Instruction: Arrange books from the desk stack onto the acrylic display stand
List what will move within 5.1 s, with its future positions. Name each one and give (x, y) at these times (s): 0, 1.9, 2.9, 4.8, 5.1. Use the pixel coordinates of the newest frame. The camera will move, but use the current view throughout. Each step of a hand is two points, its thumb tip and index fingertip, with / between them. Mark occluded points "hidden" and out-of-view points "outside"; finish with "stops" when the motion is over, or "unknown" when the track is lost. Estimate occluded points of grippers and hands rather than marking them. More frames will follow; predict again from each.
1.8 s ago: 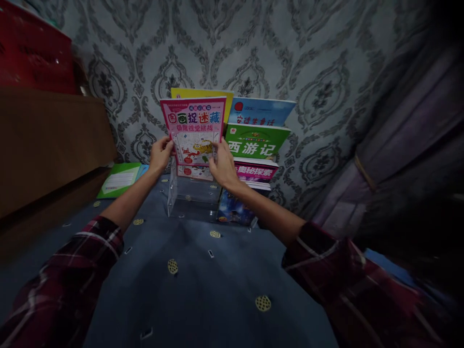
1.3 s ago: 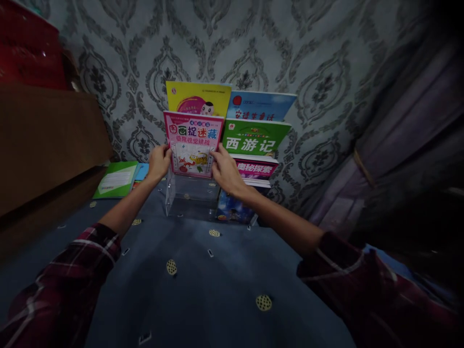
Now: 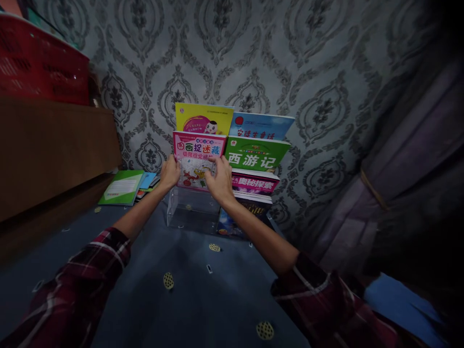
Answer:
right hand: (207, 172)/(207, 160) (205, 189)/(201, 177) (206, 185)/(203, 174) (203, 202)/(198, 188) (195, 247)/(186, 233)

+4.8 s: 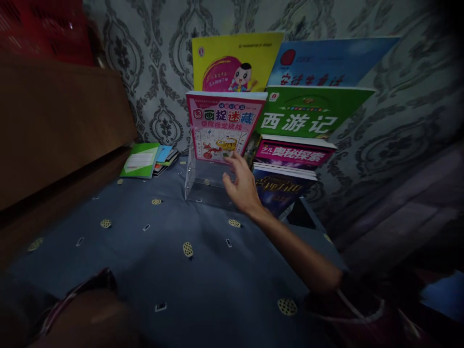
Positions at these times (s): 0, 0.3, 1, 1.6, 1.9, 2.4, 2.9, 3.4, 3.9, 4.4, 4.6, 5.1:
thin green book with white text panel: (141, 159) (141, 159) (140, 160) (139, 163) (139, 164) (139, 164) (143, 182) (145, 191) (142, 215) (172, 241) (194, 257) (203, 261)
right hand: (224, 176)/(218, 160) (214, 223)/(204, 209) (215, 234)/(207, 225) (214, 235)/(205, 229) (213, 235)/(205, 231) (213, 236)/(205, 232) (212, 237)/(204, 233) (213, 237)/(205, 233) (212, 237)/(203, 232) (210, 237)/(201, 232) (204, 246)/(194, 237) (215, 255)/(213, 233)

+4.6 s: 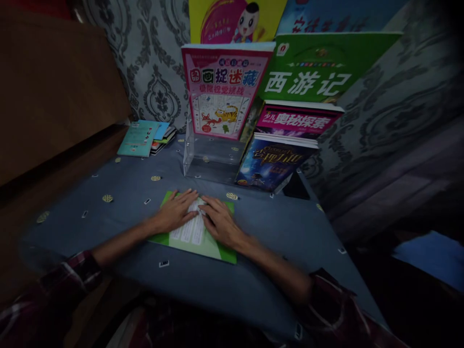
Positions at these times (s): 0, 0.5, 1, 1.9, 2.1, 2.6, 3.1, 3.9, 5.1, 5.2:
thin green book with white text panel: (194, 225) (203, 229) (203, 230) (217, 224) (217, 226) (217, 227) (219, 235) (227, 234) (226, 228) (225, 228)
left hand: (196, 212)/(200, 196) (197, 213)/(198, 196) (192, 210)/(194, 196) (179, 188)/(179, 181) (200, 200)/(203, 191) (207, 208)/(210, 197) (206, 217)/(201, 211) (209, 201)/(218, 192) (253, 234)/(260, 232) (256, 258)/(264, 255)
right hand: (203, 215)/(194, 208) (214, 223)/(212, 204) (227, 227)/(226, 207) (275, 215)/(274, 207) (253, 222)/(247, 210) (241, 230)/(241, 215) (254, 224)/(252, 213) (212, 207)/(208, 197) (256, 209)/(252, 196) (255, 210)/(251, 196)

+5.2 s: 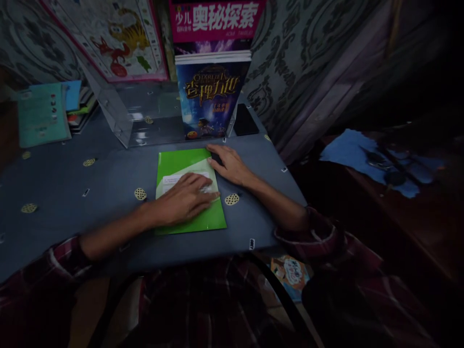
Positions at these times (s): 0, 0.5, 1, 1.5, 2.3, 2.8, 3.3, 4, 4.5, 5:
thin green book with white text panel: (188, 188) (188, 184) (186, 177) (187, 176) (187, 176) (186, 178) (167, 192) (159, 184) stops
left hand: (211, 204)/(221, 198) (214, 224)/(222, 205) (215, 210)/(221, 195) (200, 202)/(211, 199) (167, 192)/(174, 177) (162, 190)/(171, 179) (160, 167)/(168, 164) (187, 195)/(185, 190) (190, 191)/(185, 193) (190, 190)/(185, 193)
right hand: (208, 159)/(204, 147) (210, 158)/(203, 148) (209, 162)/(200, 156) (206, 168)/(200, 158) (209, 224)/(194, 212) (200, 191)/(193, 182) (161, 227)/(148, 222) (201, 164)/(193, 163) (205, 166)/(198, 167) (205, 166)/(198, 167)

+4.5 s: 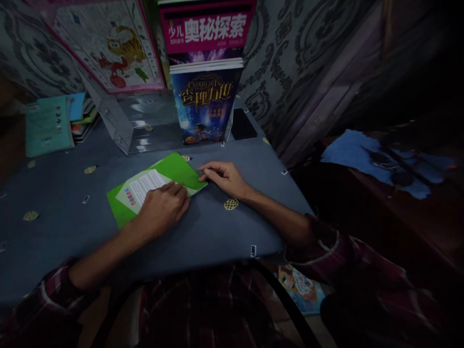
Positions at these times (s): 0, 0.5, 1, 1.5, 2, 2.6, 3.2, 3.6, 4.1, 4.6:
thin green book with white text panel: (156, 188) (156, 188) (154, 191) (162, 195) (157, 195) (152, 200) (152, 200) (157, 198) (163, 195) (162, 196)
left hand: (188, 197)/(183, 199) (187, 195)/(184, 198) (182, 197)/(181, 197) (173, 192)/(179, 185) (173, 243)/(184, 217) (172, 239)/(180, 229) (167, 240)/(177, 230) (138, 203)/(140, 191) (139, 202)/(140, 196) (137, 178)/(144, 179)
right hand: (202, 170)/(196, 172) (203, 171)/(196, 172) (200, 196)/(194, 196) (195, 162)/(189, 166) (192, 192)/(182, 191) (188, 243)/(170, 241) (192, 244)/(177, 244) (183, 241)/(173, 243) (168, 183)/(163, 172) (181, 172)/(179, 161)

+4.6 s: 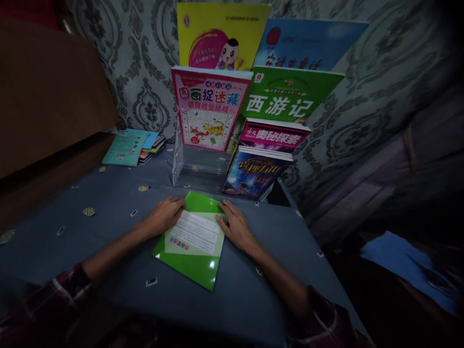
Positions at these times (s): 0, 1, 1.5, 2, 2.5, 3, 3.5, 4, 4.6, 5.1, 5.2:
thin green book with white text panel: (194, 233) (195, 232) (200, 235) (202, 237) (202, 240) (201, 238) (202, 230) stops
left hand: (181, 209)/(184, 211) (177, 208)/(187, 204) (179, 212)/(188, 208) (185, 208)/(188, 208) (187, 208)/(190, 207) (188, 209)/(190, 205) (185, 205)/(186, 203) (186, 204)/(194, 199) (215, 205)/(228, 202) (215, 206)/(228, 205) (215, 207)/(228, 208)
right hand: (217, 216)/(216, 205) (217, 217)/(215, 204) (222, 215)/(217, 206) (190, 210)/(183, 193) (192, 215)/(191, 197) (219, 224)/(214, 208) (220, 214)/(213, 203) (224, 217)/(220, 210) (224, 217)/(220, 211) (235, 211)/(227, 199) (236, 211)/(229, 194)

